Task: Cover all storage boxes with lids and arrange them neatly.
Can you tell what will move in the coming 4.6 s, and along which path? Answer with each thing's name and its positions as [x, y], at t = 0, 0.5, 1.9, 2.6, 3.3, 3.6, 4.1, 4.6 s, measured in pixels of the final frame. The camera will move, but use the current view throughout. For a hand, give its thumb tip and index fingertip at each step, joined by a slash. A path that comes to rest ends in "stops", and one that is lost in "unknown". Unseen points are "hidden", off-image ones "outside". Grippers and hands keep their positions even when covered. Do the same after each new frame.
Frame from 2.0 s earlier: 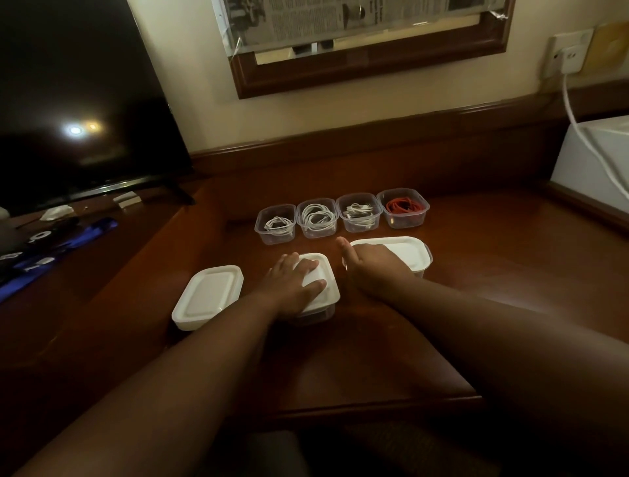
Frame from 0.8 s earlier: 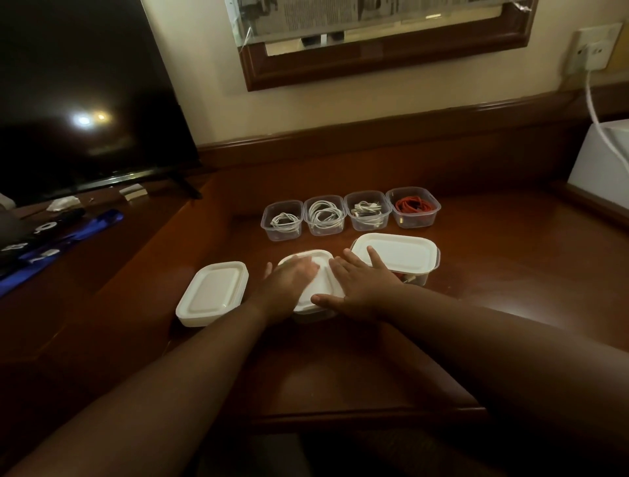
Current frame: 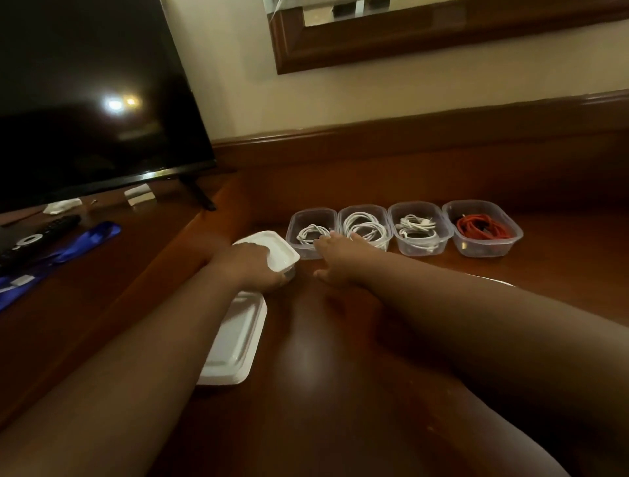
clear box with white lid: [267, 256] [263, 236] stops
clear box with black and white cables: [313, 231] [314, 234] [323, 328] [325, 339] [330, 348] [329, 342] [329, 347] [336, 365]
white plastic lid: [232, 335] [232, 335] [200, 355] [267, 318] [332, 324] [331, 322] [333, 332] [340, 353]
left hand: [289, 272]/[267, 249] [264, 255]/[251, 239] [246, 372]/[245, 359] [284, 335]/[286, 302] [352, 305]/[343, 275] [352, 310]/[343, 283] [352, 320]/[354, 289] [368, 342]/[356, 314]
right hand: [312, 272]/[314, 240] [310, 278]/[308, 242] [329, 389]/[341, 333] [341, 412]/[349, 340] [357, 375]/[355, 334] [368, 341]/[355, 339] [403, 299]/[389, 323] [394, 339]/[386, 344]

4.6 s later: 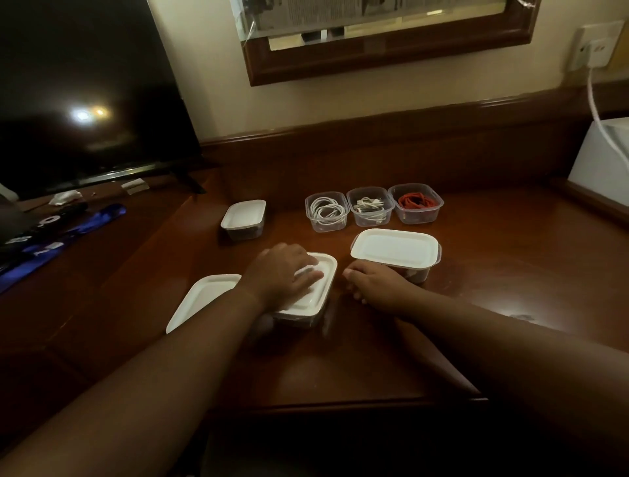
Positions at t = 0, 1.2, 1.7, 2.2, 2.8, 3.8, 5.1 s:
clear box with black and white cables: [304, 296] [322, 288] [291, 262] [287, 224] [285, 218] stops
clear box with coiled white cable: [326, 210] [326, 210] [326, 210] [326, 210] [330, 222] [329, 294] [339, 299]
white plastic lid: [306, 285] [321, 278] [292, 250] [287, 214] [284, 209] stops
white plastic lid: [201, 300] [201, 300] [201, 300] [201, 300] [201, 300] [222, 299] [348, 287]
left hand: [323, 270]/[317, 261] [346, 298]/[317, 251] [296, 251]/[291, 233] [294, 216]/[290, 210] [288, 235]/[278, 233] [242, 309]/[244, 291] [359, 304]/[333, 260]
right hand: [343, 270]/[339, 278] [332, 280]/[329, 249] [339, 251]/[350, 234] [323, 237]/[325, 208] [330, 257]/[326, 227] [350, 314]/[356, 260] [357, 301]/[353, 270]

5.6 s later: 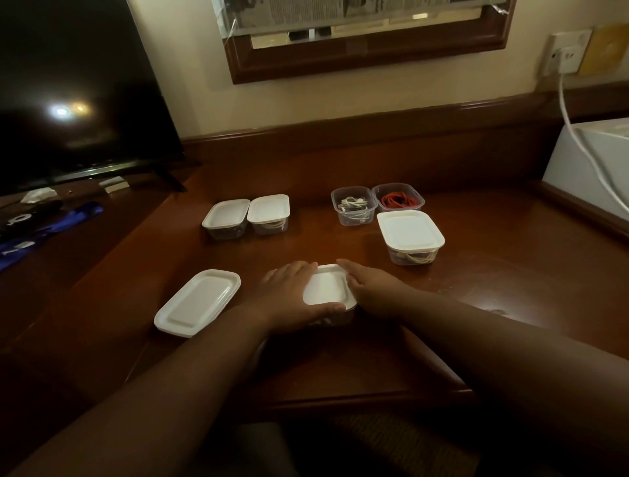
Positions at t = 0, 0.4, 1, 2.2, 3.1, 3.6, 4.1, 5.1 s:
clear box with coiled white cable: [317, 298] [318, 298] [311, 270] [311, 213] stops
clear box with tangled white cables: [354, 206] [354, 206] [354, 206] [354, 212] [306, 291] [300, 301] [307, 300] [307, 299]
white plastic lid: [320, 286] [321, 287] [312, 258] [310, 203] stops
white plastic lid: [199, 302] [199, 302] [199, 302] [199, 302] [214, 289] [224, 281] [305, 283] [307, 278]
left hand: [340, 307]/[316, 262] [338, 302]/[317, 260] [314, 295]/[317, 259] [301, 215]/[292, 198] [221, 312]/[221, 302] [227, 299]/[224, 285] [302, 315]/[306, 306] [323, 307]/[298, 251]
right hand: [344, 274]/[336, 258] [345, 281]/[336, 256] [342, 245]/[343, 230] [338, 232]/[339, 221] [321, 318]/[328, 276] [324, 320]/[331, 266] [324, 318]/[339, 257] [328, 299]/[327, 261]

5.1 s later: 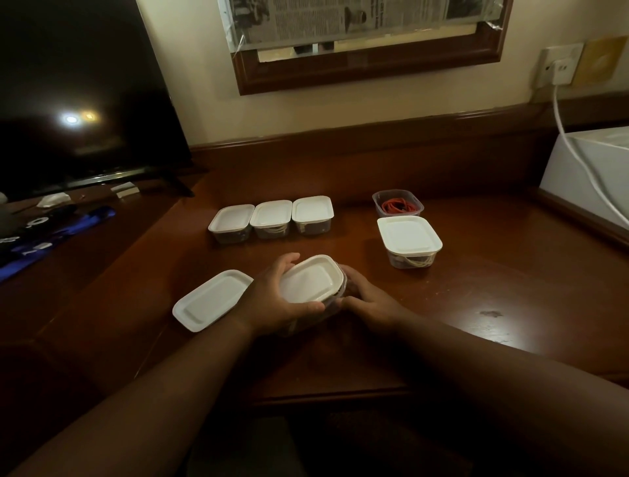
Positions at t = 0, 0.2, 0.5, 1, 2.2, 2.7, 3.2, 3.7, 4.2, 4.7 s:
clear box with tangled white cables: [309, 300] [310, 301] [310, 306] [311, 303] [310, 305] [311, 305] [307, 280] [223, 220] [228, 211] [229, 212]
white plastic lid: [309, 281] [311, 281] [308, 278] [313, 286] [311, 293] [308, 294] [300, 270] [221, 211] [228, 203] [227, 203]
left hand: [324, 306]/[300, 254] [325, 305]/[302, 252] [324, 301]/[299, 249] [329, 311]/[305, 256] [327, 318]/[310, 268] [320, 329]/[323, 289] [305, 294]/[307, 266] [235, 226]/[237, 213] [239, 215]/[240, 203] [273, 267]/[262, 270]
right hand: [329, 299]/[329, 264] [330, 296]/[336, 258] [336, 294]/[337, 269] [342, 288]/[337, 275] [329, 290]/[324, 261] [336, 283]/[326, 255] [319, 237]/[319, 249] [294, 270]/[301, 247] [290, 268]/[299, 245] [350, 249]/[352, 227]

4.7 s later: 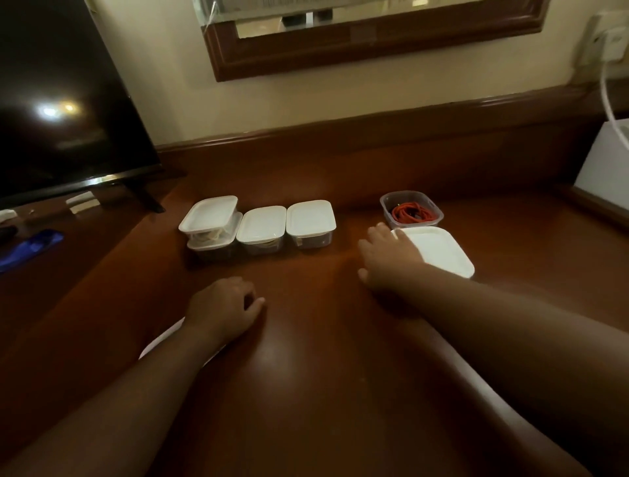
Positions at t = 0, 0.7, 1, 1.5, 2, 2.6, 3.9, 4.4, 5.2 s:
clear box with red cable: [411, 210] [413, 210] [397, 217] [363, 250] [311, 325] [323, 334] [322, 343] [316, 341] [312, 343]
white plastic lid: [182, 342] [213, 350] [210, 348] [209, 347] [214, 348] [313, 341] [323, 340] [316, 336] [310, 334]
left hand: [264, 296]/[252, 299] [245, 288]/[231, 307] [234, 313]/[234, 317] [233, 334]/[237, 333] [229, 363]/[225, 358] [323, 362]/[316, 353] [346, 372]/[315, 287] [346, 371]/[320, 292] [336, 351]/[293, 297]
right hand: [357, 272]/[359, 243] [383, 254]/[389, 216] [363, 262]/[372, 236] [320, 292]/[330, 274] [341, 348]/[325, 314] [328, 364]/[345, 291] [358, 314]/[345, 301] [324, 321]/[328, 282] [324, 320]/[330, 283]

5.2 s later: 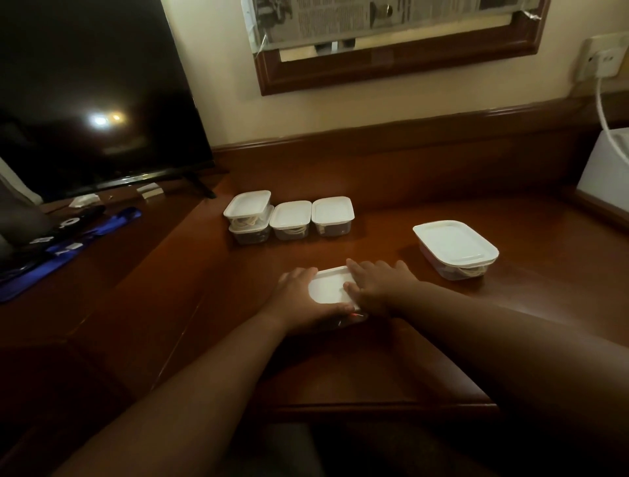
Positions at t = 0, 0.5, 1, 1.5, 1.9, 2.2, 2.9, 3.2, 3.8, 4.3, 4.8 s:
larger clear box with white lid: [455, 249] [455, 249] [455, 249] [455, 249] [455, 249] [460, 242] [391, 255] [368, 269] [361, 272] [347, 261] [358, 214]
clear box with red cable: [332, 299] [333, 301] [331, 301] [323, 281] [291, 210] [291, 204] stops
white plastic lid: [331, 287] [333, 288] [329, 291] [320, 271] [289, 203] [290, 197] stops
left hand: [351, 304]/[317, 267] [353, 310]/[328, 266] [338, 311]/[314, 267] [327, 307]/[334, 276] [304, 222]/[302, 201] [301, 216]/[300, 198] [350, 255]/[353, 248] [337, 269]/[338, 273] [367, 305]/[356, 250] [349, 292]/[330, 240] [342, 269]/[315, 240]
right hand: [342, 283]/[348, 257] [345, 286]/[344, 261] [345, 286]/[349, 262] [346, 249]/[350, 261] [382, 248]/[395, 230] [407, 258]/[426, 228] [352, 253]/[352, 258] [366, 278]/[353, 263] [364, 267]/[372, 248] [351, 297]/[347, 249] [366, 243]/[367, 210]

